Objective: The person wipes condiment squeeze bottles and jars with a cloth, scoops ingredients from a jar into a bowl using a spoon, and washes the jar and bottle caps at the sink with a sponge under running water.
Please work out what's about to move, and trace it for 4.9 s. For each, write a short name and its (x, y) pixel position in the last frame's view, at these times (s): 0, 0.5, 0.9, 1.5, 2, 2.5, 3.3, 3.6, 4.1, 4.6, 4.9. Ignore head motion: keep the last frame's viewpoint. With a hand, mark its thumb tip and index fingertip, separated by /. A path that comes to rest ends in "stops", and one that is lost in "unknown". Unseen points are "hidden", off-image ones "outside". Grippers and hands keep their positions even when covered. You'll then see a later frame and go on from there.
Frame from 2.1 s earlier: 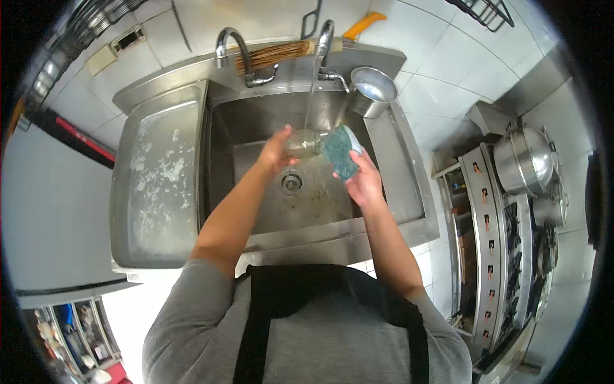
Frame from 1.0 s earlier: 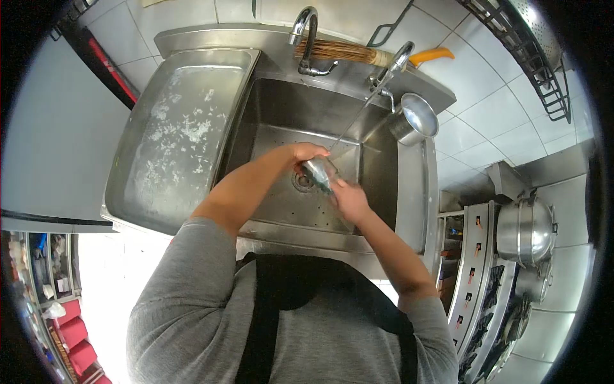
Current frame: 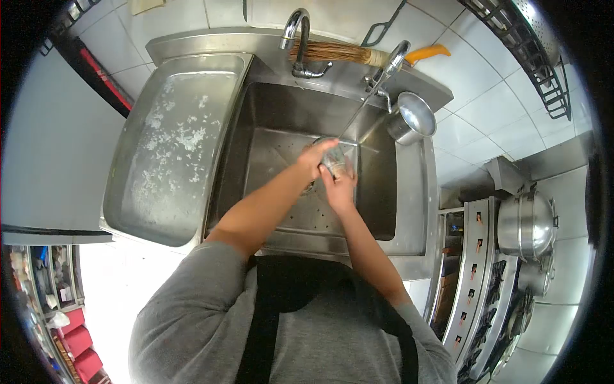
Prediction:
clear glass jar: (331, 156) (331, 147) (332, 148) (337, 173) (344, 171) (320, 149) (326, 146) (327, 153) (325, 149) (329, 148) (333, 144)
blue and green sponge: (334, 164) (328, 160) (329, 177) (348, 152) (355, 145) (351, 156) (343, 163) (331, 172) (334, 163) (340, 161) (343, 158)
left hand: (331, 139)/(334, 143) (324, 133)/(335, 134) (335, 154)/(343, 129) (339, 140)/(352, 151) (354, 171)/(353, 154) (318, 132)/(309, 133) (323, 133)/(310, 133) (332, 142)/(313, 141) (323, 144)/(334, 137) (333, 136)/(332, 134) (330, 134)/(338, 134)
right hand: (321, 169)/(330, 158) (331, 160)/(331, 153) (348, 181)/(344, 177) (352, 160)/(362, 145) (357, 145)/(360, 136) (348, 159)/(352, 158) (339, 169)/(349, 160) (327, 181)/(334, 163) (330, 165)/(329, 161) (329, 161)/(333, 160) (341, 155)/(337, 153)

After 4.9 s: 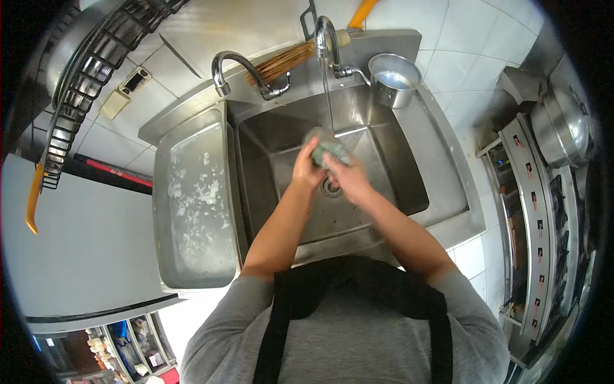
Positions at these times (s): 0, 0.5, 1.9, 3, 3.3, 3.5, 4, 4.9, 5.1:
clear glass jar: (322, 145) (323, 139) (318, 111) (331, 114) (314, 119) (311, 120) (325, 116) (315, 119) (314, 117)
blue and green sponge: (332, 155) (334, 155) (398, 79) stops
left hand: (313, 138)/(324, 132) (323, 132)/(327, 130) (292, 113)/(304, 105) (311, 104)/(313, 104) (298, 117)/(295, 111) (304, 120)/(292, 112) (298, 123)/(329, 120) (293, 119)/(300, 115) (305, 123)/(293, 112)
right hand: (328, 153)/(327, 152) (324, 160)/(328, 149) (310, 109)/(312, 97) (348, 101)/(344, 105) (317, 97)/(317, 103) (310, 98)/(314, 107) (320, 75)/(317, 77) (319, 101)/(312, 103) (324, 93)/(319, 95)

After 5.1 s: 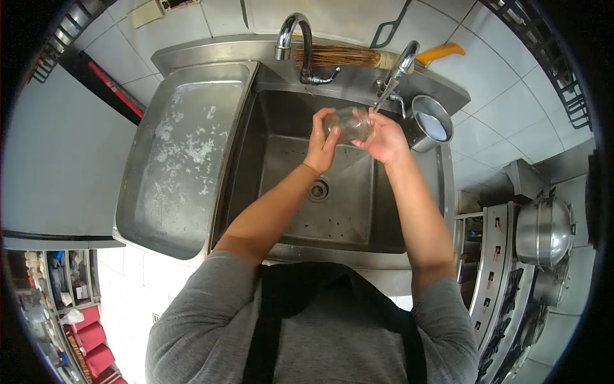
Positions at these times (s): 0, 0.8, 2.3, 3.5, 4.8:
clear glass jar: (348, 126) (355, 122) (359, 124) (353, 143) (352, 208)
left hand: (338, 128)/(331, 110) (347, 124)/(342, 112) (349, 114)/(347, 110) (344, 154)/(363, 125) (227, 323)/(220, 306)
right hand: (370, 108)/(363, 107) (372, 109)/(365, 111) (364, 114)/(368, 116) (399, 86)/(399, 88) (350, 214)/(359, 192)

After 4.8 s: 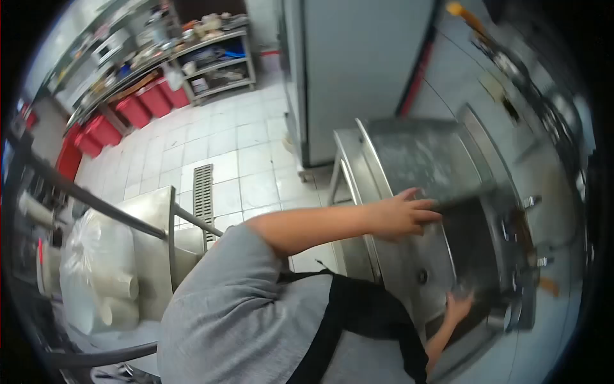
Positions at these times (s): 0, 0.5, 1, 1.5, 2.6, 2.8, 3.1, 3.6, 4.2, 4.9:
clear glass jar: (461, 291) (402, 148) (247, 61) (242, 64) (218, 25) (222, 13) (227, 20) hidden hidden hidden
glass jar of red seasoning: hidden hidden hidden hidden (182, 40) (182, 40) (182, 40) (180, 39) (182, 39) (159, 42)
small metal spoon: hidden hidden hidden hidden hidden hidden hidden (180, 38) (185, 34) (165, 36)
left hand: (399, 241)/(425, 230) (239, 172)/(244, 154) (198, 89)/(203, 79) (184, 176)/(182, 181) (178, 101)/(175, 106) (165, 80)/(162, 81) (178, 36)/(176, 35) (181, 39)/(177, 36) (181, 38)/(179, 37) (160, 40)/(157, 41)
right hand: (458, 292)/(473, 288) (431, 155)/(423, 129) (252, 53)/(251, 55) (240, 69)/(241, 61) (217, 23)/(220, 23) (221, 15)/(224, 10) (227, 24)/(227, 19) (187, 26)/(186, 25) (181, 29)/(181, 28) (160, 30)/(159, 28)

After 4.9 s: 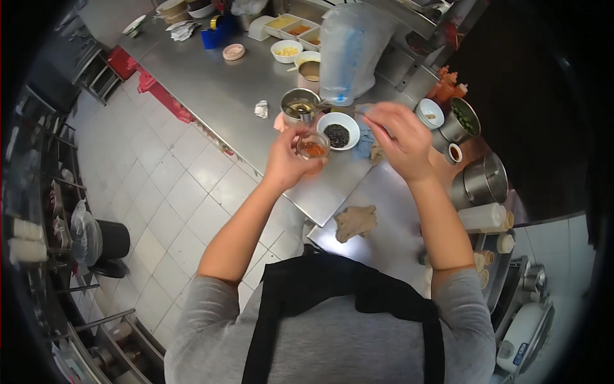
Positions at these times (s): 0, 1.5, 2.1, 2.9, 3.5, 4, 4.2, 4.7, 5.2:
glass jar of red seasoning: (312, 148) (497, 269) (482, 269) stops
small metal spoon: (364, 117) hidden hidden (510, 206) hidden hidden hidden hidden hidden
small squeeze bottle of dark red sauce: (441, 229) (441, 229) (441, 229) (441, 229) (462, 212) stops
small yellowish squeeze bottle: (437, 258) (437, 258) (437, 258) (442, 257) (450, 229) stops
small pale squeeze bottle: (452, 251) (452, 251) (452, 251) (452, 251) (464, 229) stops
squeeze bottle of orange sauce: (464, 261) (464, 261) (464, 261) (464, 261) (470, 236) stops
wide squeeze bottle of dark sauce: (469, 275) (469, 275) (469, 275) (470, 276) (472, 253) stops
small brown-stained squeeze bottle: (486, 258) (486, 258) (486, 258) (486, 258) (488, 238) stops
white nozzle cap: (432, 292) (432, 292) (432, 292) (432, 292) (432, 292) (432, 291) (434, 288) (448, 284) (410, 287)
tan stained bottle cap: (443, 287) (443, 287) (443, 287) (443, 287) (443, 287) (446, 288) (446, 288) (449, 289) (425, 274)
left hand: (325, 162)/(310, 133) (496, 279)/(505, 267) (516, 285)/(529, 281) (442, 270)/(441, 231) (448, 247)/(456, 207) (421, 295)/(445, 285) (422, 285)/(442, 278) (432, 282)/(448, 269) (423, 263)/(433, 269)
right hand: (368, 123)/(373, 115) (477, 295)/(489, 287) (481, 312)/(493, 304) (466, 292)/(488, 279) (468, 264)/(485, 250) (431, 305)/(441, 288) (434, 302)/(441, 286) (446, 296)/(458, 282) (425, 304)/(436, 288)

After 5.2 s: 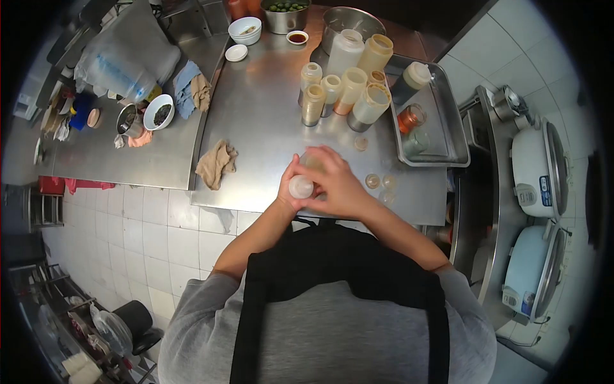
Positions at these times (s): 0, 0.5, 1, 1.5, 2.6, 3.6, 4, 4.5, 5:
white nozzle cap: (300, 187) (292, 197) (258, 198) (251, 198) (249, 199) (247, 206) (241, 207) stops
tan stained bottle cap: (312, 163) (313, 180) (281, 182) (273, 181) (270, 182) (268, 190) (261, 190) stops
small amber nozzle cap: (361, 144) (361, 144) (361, 144) (361, 144) (361, 144) (361, 144) (361, 144) (314, 165) hidden
small tan nozzle cap: (372, 180) (372, 180) (372, 180) (372, 180) (372, 180) (372, 180) (372, 180) (372, 180) (294, 176)
small beige nozzle cap: (389, 180) (386, 177) (383, 173) (380, 169) hidden hidden hidden hidden hidden
small clear nozzle cap: (387, 197) (387, 197) (387, 197) (387, 197) (321, 139) (322, 146) hidden hidden hidden
left hand: (293, 154)/(319, 153) (291, 166)/(310, 162) (264, 170)/(283, 167) (253, 169)/(275, 166) (251, 170)/(271, 168) (244, 176)/(266, 172) (238, 176)/(259, 172) stops
right hand: (308, 196)/(298, 170) (373, 166)/(374, 152) (356, 165)/(364, 156) (381, 169)/(394, 160) (325, 159)/(325, 151) (322, 148)/(324, 133) (367, 148)/(371, 142) (313, 166)/(313, 160) (291, 179)/(289, 172)

